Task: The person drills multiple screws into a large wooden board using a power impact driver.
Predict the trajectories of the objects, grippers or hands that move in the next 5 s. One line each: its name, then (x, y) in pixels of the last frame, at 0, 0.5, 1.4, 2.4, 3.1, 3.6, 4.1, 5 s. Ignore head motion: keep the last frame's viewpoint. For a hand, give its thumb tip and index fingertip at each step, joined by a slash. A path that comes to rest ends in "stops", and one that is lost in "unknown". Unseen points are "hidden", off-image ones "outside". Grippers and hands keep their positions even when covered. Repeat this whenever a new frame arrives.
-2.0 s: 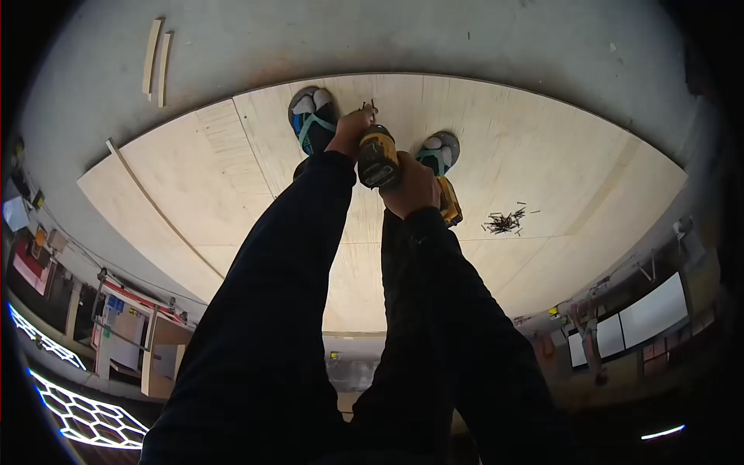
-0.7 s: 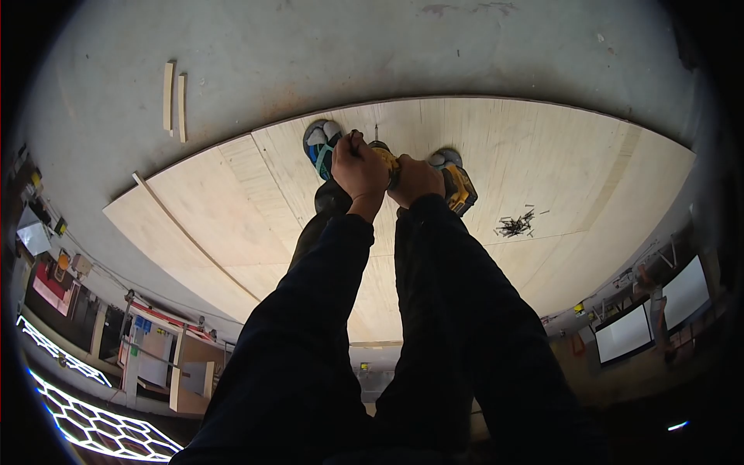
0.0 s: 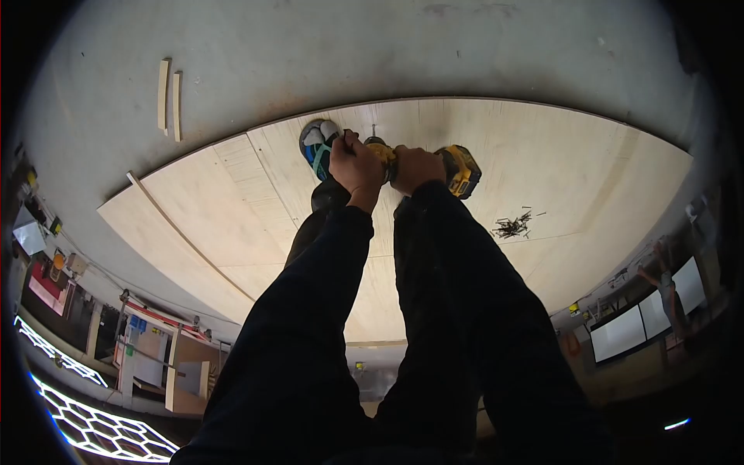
yellow and black impact driver: (384, 162) (415, 226) (525, 305) (556, 329) (565, 247) (547, 178) (551, 173) (557, 168)
handful of black screws: (348, 143) hidden hidden (568, 267) hidden hidden hidden hidden
black screw: hidden hidden hidden (588, 256) (554, 179) (523, 130) (545, 135) (545, 135)
left hand: (348, 131)/(353, 137) (394, 244)/(389, 244) (511, 279)/(508, 290) (589, 241)/(578, 253) (546, 176)/(544, 182) (511, 139)/(511, 131) (552, 126)/(535, 130) (579, 131)/(563, 138)
right hand: (399, 174)/(404, 162) (395, 246)/(406, 223) (512, 310)/(528, 300) (551, 334)/(565, 316) (564, 257)/(562, 248) (545, 193)/(544, 190) (551, 189)/(548, 188) (548, 181)/(546, 175)

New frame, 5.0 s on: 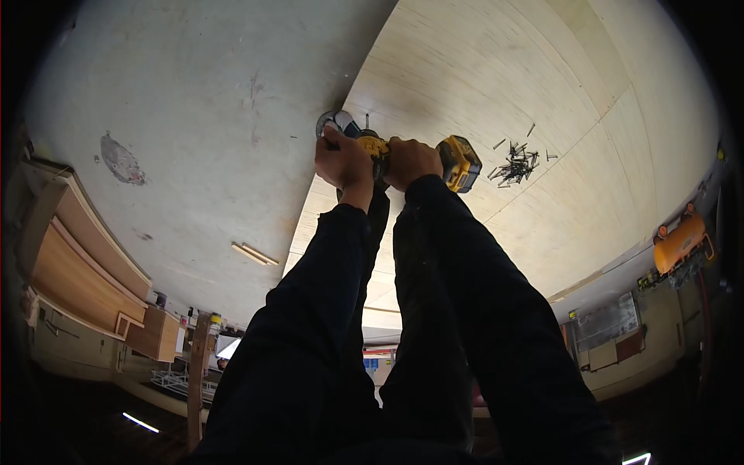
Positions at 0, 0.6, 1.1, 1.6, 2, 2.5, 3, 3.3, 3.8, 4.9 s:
yellow and black impact driver: (377, 155) (377, 149) (379, 163) (417, 215) (407, 235) (428, 205) (616, 78) (621, 42) outside (540, 20)
handful of black screws: hidden hidden (351, 190) (349, 276) (374, 239) (427, 161) (499, 50) hidden hidden outside
left hand: (327, 124)/(340, 137) (326, 131)/(340, 140) (340, 156)/(345, 173) (342, 235)/(357, 255) (372, 232)/(389, 232) (399, 125)/(405, 124) outside/(514, 25) outside/(368, 18) outside outside
right hand: (391, 168)/(396, 155) (395, 156)/(398, 147) (395, 178)/(400, 161) (380, 242)/(389, 221) (375, 257)/(391, 239) (407, 232)/(412, 152) (598, 95)/(602, 52) (600, 50)/(602, 26) (599, 7)/outside (535, 35)/outside

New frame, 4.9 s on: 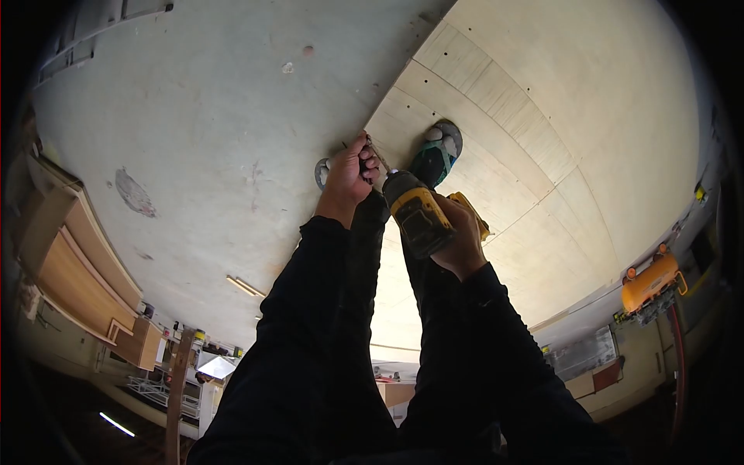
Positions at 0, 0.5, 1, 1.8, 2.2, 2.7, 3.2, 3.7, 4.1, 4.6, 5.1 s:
yellow and black impact driver: (416, 214) (419, 209) (425, 175) (420, 163) (427, 156) (420, 147) (416, 141) (420, 148) (486, 207) (516, 249) (500, 272)
handful of black screws: (365, 166) (374, 167) (376, 155) (378, 137) (389, 140) (375, 136) (372, 135) (408, 180) (448, 235) (461, 267) (458, 245)
black screw: (367, 136) (375, 132) (410, 124) (407, 114) (407, 114) (407, 114) (407, 114) (407, 114) hidden hidden hidden
left hand: (363, 131)/(365, 140) (374, 131)/(377, 141) (406, 127)/(412, 132) (378, 125)/(390, 137) (393, 122)/(400, 140) (376, 118)/(382, 133) (369, 122)/(378, 132) (365, 127)/(378, 134) (460, 196)/(450, 222) (482, 233)/(469, 253) (457, 259)/(454, 272)
right hand: (410, 226)/(416, 194) (413, 224)/(422, 197) (434, 191)/(439, 175) (430, 175)/(440, 166) (431, 175)/(442, 166) (431, 161)/(439, 152) (434, 152)/(437, 142) (441, 160)/(442, 150) (473, 235)/(476, 208) (494, 259)/(497, 243) (476, 278)/(497, 255)

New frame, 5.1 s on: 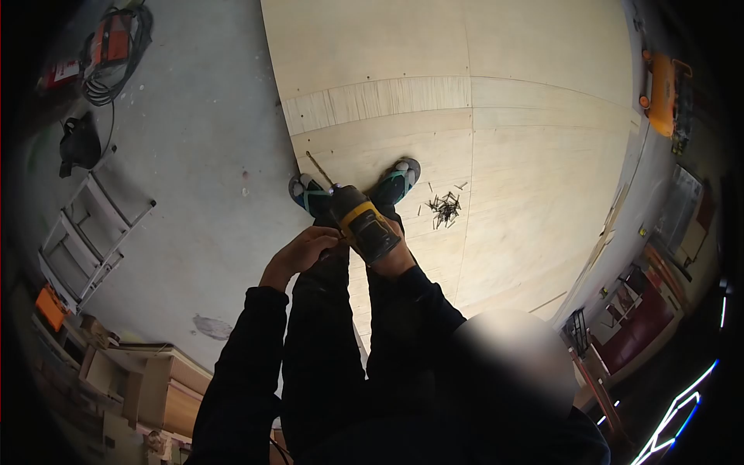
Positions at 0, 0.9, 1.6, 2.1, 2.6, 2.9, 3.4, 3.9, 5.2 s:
yellow and black impact driver: (364, 224) (378, 253) (449, 237) (440, 195) (417, 152) (413, 154) (435, 169) (433, 164) (411, 143)
handful of black screws: (334, 229) (325, 212) (386, 196) hidden hidden hidden hidden (394, 139) hidden
black screw: hidden hidden (375, 171) (392, 156) (400, 145) (404, 140) (406, 138) (401, 130) (395, 121)
left hand: (336, 236)/(345, 244) (311, 187)/(322, 189) (374, 167)/(386, 172) (390, 146)/(398, 155) (402, 140)/(396, 138) (385, 134)/(378, 139) (406, 130)/(401, 142) (401, 127)/(398, 130) (396, 131)/(393, 131)
right hand: (344, 239)/(350, 218) (375, 263)/(374, 231) (448, 243)/(447, 219) (442, 203)/(444, 191) (416, 160)/(420, 159) (414, 163)/(419, 162) (435, 176)/(438, 171) (431, 170)/(433, 163) (413, 152)/(417, 152)

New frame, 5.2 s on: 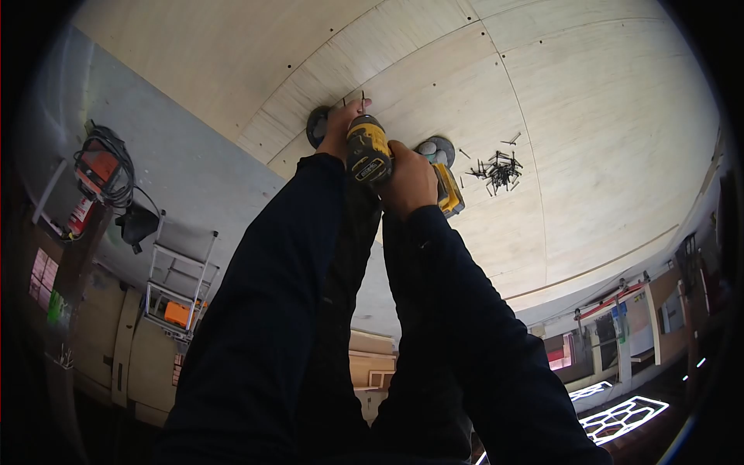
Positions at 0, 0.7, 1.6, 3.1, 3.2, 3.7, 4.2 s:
yellow and black impact driver: (369, 150) (371, 144) (368, 128) (348, 269) (339, 272) (287, 265) (280, 278)
left hand: (369, 111)/(369, 108) (336, 123)/(340, 139) (330, 116)/(339, 130) (321, 224)/(336, 226) (311, 232)/(324, 234) (285, 262)/(294, 254) (290, 259)/(296, 271)
right hand: (371, 168)/(386, 154) (375, 165)/(394, 148) (392, 144)/(397, 129) (352, 282)/(350, 255) (340, 283)/(339, 258) (290, 280)/(289, 262) (276, 290)/(273, 276)

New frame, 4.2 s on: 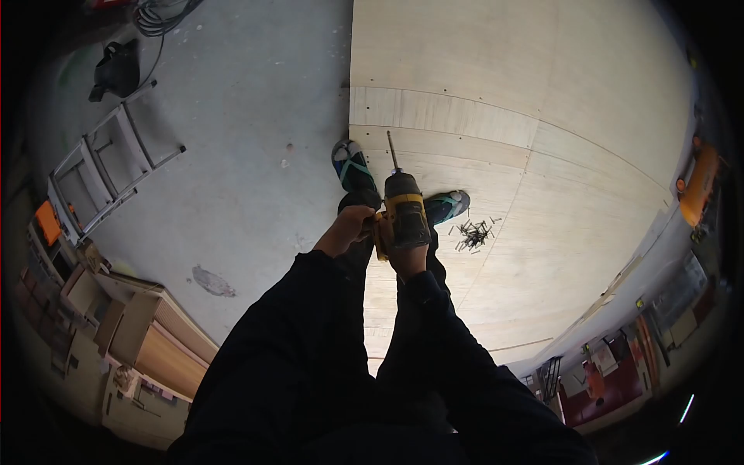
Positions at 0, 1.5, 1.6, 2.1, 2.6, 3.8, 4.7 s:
yellow and black impact driver: (406, 212) (385, 230) (379, 221) (367, 183) (369, 180) stops
handful of black screws: hidden (356, 186) (359, 186) hidden hidden (338, 167) (348, 169)
black screw: hidden (360, 166) (364, 165) (365, 150) (364, 148) (368, 137) (368, 137)
left hand: (376, 207)/(375, 220) (360, 159)/(363, 171) (363, 158)/(370, 168) (366, 165)/(369, 157) (368, 162)/(366, 150) (349, 158)/(347, 172) (354, 162)/(351, 172)
right hand: (381, 222)/(396, 207) (375, 241)/(386, 220) (371, 234)/(385, 214) (372, 195)/(382, 189) (373, 190)/(383, 183) (372, 189)/(382, 184) (377, 193)/(387, 188)

